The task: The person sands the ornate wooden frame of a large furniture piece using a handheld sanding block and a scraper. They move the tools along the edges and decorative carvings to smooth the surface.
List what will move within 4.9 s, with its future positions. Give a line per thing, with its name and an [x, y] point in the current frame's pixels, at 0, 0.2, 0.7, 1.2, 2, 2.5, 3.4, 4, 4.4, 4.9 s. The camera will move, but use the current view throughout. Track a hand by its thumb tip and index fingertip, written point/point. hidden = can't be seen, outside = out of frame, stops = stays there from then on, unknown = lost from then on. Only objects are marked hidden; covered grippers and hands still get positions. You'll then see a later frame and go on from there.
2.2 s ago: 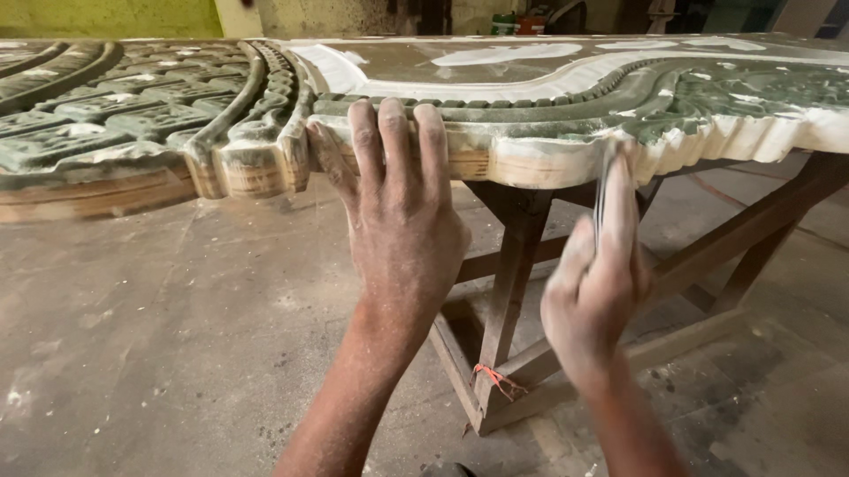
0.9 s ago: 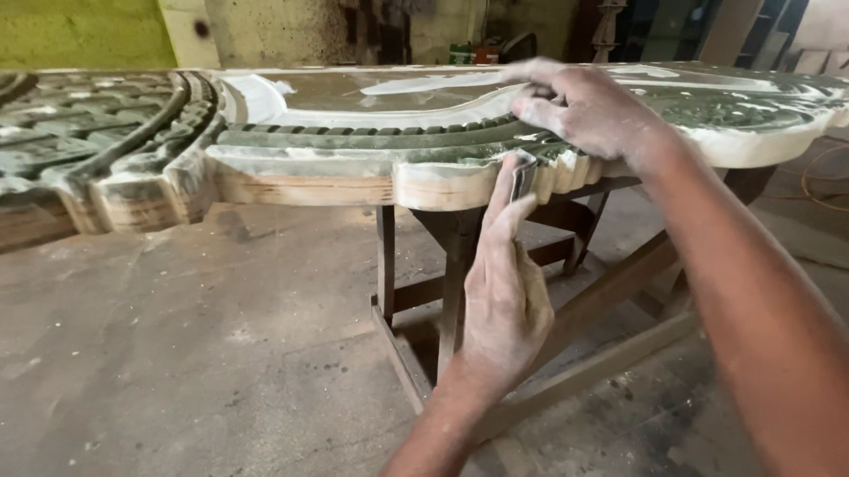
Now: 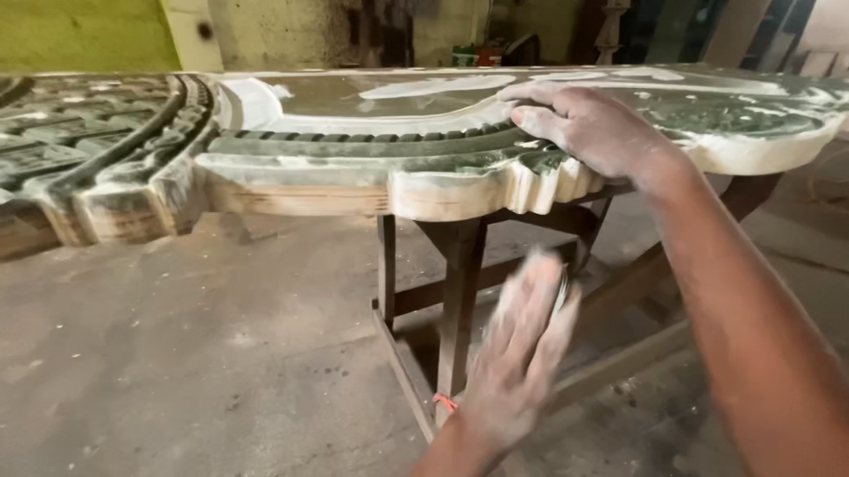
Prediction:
folded gray sandpaper: [557, 289] [570, 141] [555, 160] [535, 201] [556, 140] [555, 180] [513, 163] [516, 322] [521, 288] [528, 236]
left hand: [538, 306]/[575, 266] [511, 226]/[578, 139] [516, 224]/[555, 153] [516, 265]/[553, 192] [529, 227]/[579, 144] [540, 233]/[574, 155] [520, 223]/[580, 137] [501, 352]/[519, 293] [525, 342]/[530, 346] [470, 162]/[459, 122]
right hand: [517, 110]/[504, 92] [519, 109]/[523, 117] [575, 114]/[564, 150] [578, 123]/[559, 152] [573, 120]/[550, 130] [566, 125]/[555, 139] [577, 119]/[550, 123] [585, 123]/[553, 118] [514, 350]/[521, 280] [518, 275]/[542, 224]

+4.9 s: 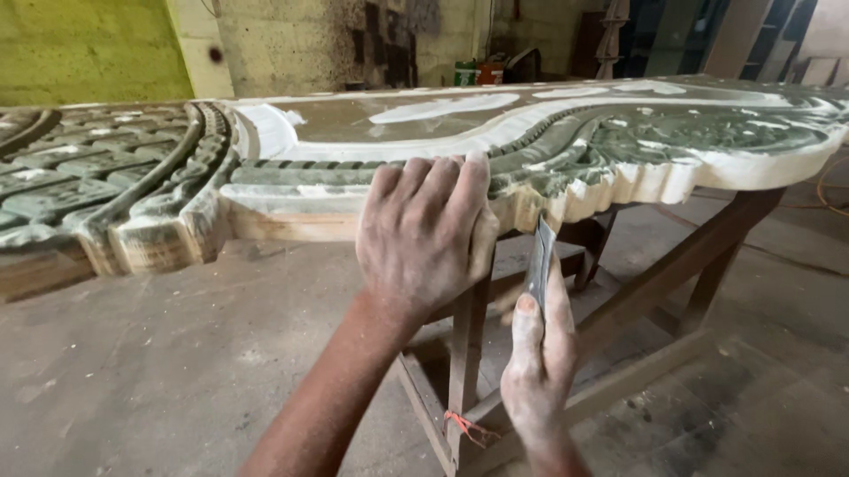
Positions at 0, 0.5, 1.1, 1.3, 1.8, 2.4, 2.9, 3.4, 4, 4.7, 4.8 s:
folded gray sandpaper: [541, 262] [548, 244] [524, 291] [593, 241] [607, 249] [597, 273] [618, 258] [582, 235] [573, 245] [589, 225] [571, 265]
left hand: [484, 197]/[472, 160] [484, 199]/[468, 187] [487, 200]/[473, 194] [485, 202]/[471, 196] [482, 203]/[470, 191] [493, 240]/[486, 198] [554, 305]/[556, 277] [500, 202]/[479, 193] [499, 192]/[479, 192] [498, 187]/[481, 190] [497, 185]/[478, 194]
right hand: [534, 301]/[554, 250] [544, 275]/[551, 229] [537, 312]/[552, 271] [561, 303]/[573, 267] [588, 301]/[627, 249] [569, 310]/[558, 299] [619, 248]/[638, 240] [554, 191]/[593, 208] [554, 201]/[585, 204] [574, 208]/[588, 224] [575, 229]/[590, 244]

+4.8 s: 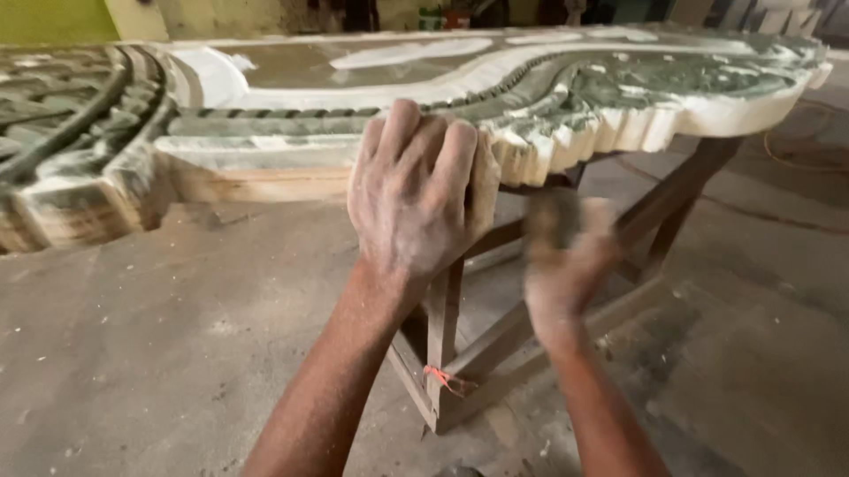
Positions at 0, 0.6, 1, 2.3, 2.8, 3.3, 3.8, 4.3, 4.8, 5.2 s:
folded gray sandpaper: [557, 223] [620, 158] [640, 143] [573, 219] [562, 130] [590, 285] [663, 220] [554, 196] [542, 208] [535, 215]
left hand: [485, 136]/[464, 147] [477, 120]/[463, 142] [479, 117]/[464, 137] [485, 127]/[467, 145] [478, 124]/[464, 148] [480, 132]/[465, 150] [487, 144]/[472, 152] [481, 140]/[471, 152] [488, 137]/[475, 149] [485, 129]/[474, 148]
right hand: [563, 184]/[576, 200] [602, 151]/[613, 166] [597, 125]/[608, 151] [610, 181]/[606, 177] [572, 103]/[573, 132] [596, 271]/[607, 237] [627, 246]/[632, 222] [558, 236]/[568, 170] [542, 222]/[538, 188] [537, 236]/[530, 205]

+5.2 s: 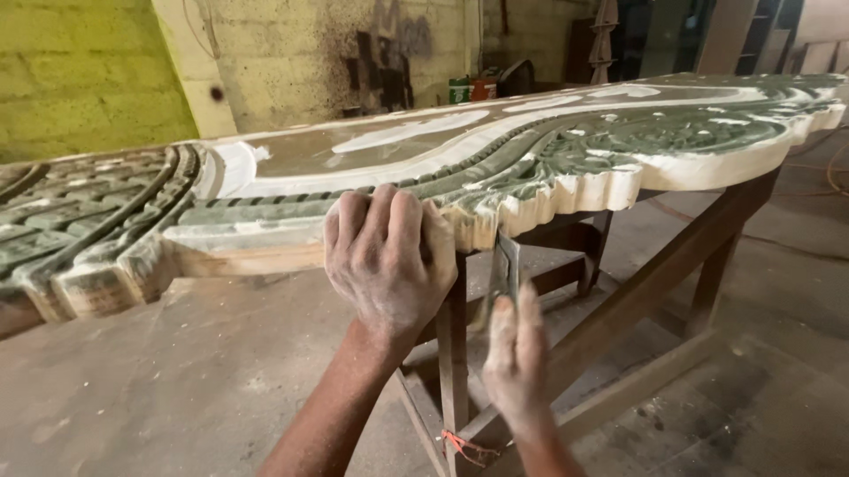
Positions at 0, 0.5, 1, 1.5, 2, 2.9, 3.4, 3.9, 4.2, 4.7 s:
folded gray sandpaper: [504, 276] [555, 289] [495, 218] [455, 328] [487, 336] [499, 347] [515, 230] [514, 280] [524, 233] [522, 284]
right hand: [506, 295]/[500, 266] [535, 320]/[550, 272] [493, 265]/[511, 206] [485, 339]/[479, 329] [475, 356]/[473, 332] [478, 359]/[483, 314] [507, 266]/[520, 226] [512, 300]/[522, 268] [516, 281]/[552, 218] [513, 310]/[525, 265]

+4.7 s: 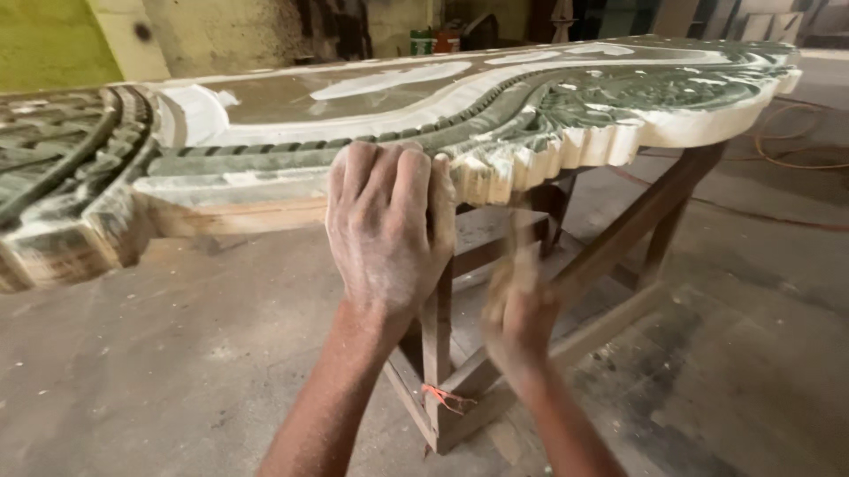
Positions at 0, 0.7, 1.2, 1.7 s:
folded gray sandpaper: [521, 238] [566, 202] [553, 123] [547, 131]
left hand: [437, 161]/[426, 180] [531, 255]/[582, 213] [522, 208]/[561, 123] [522, 227]/[553, 145]
right hand: [512, 265]/[525, 219] [656, 120]/[658, 103] [541, 117]/[546, 20] [557, 98]/[526, 57]

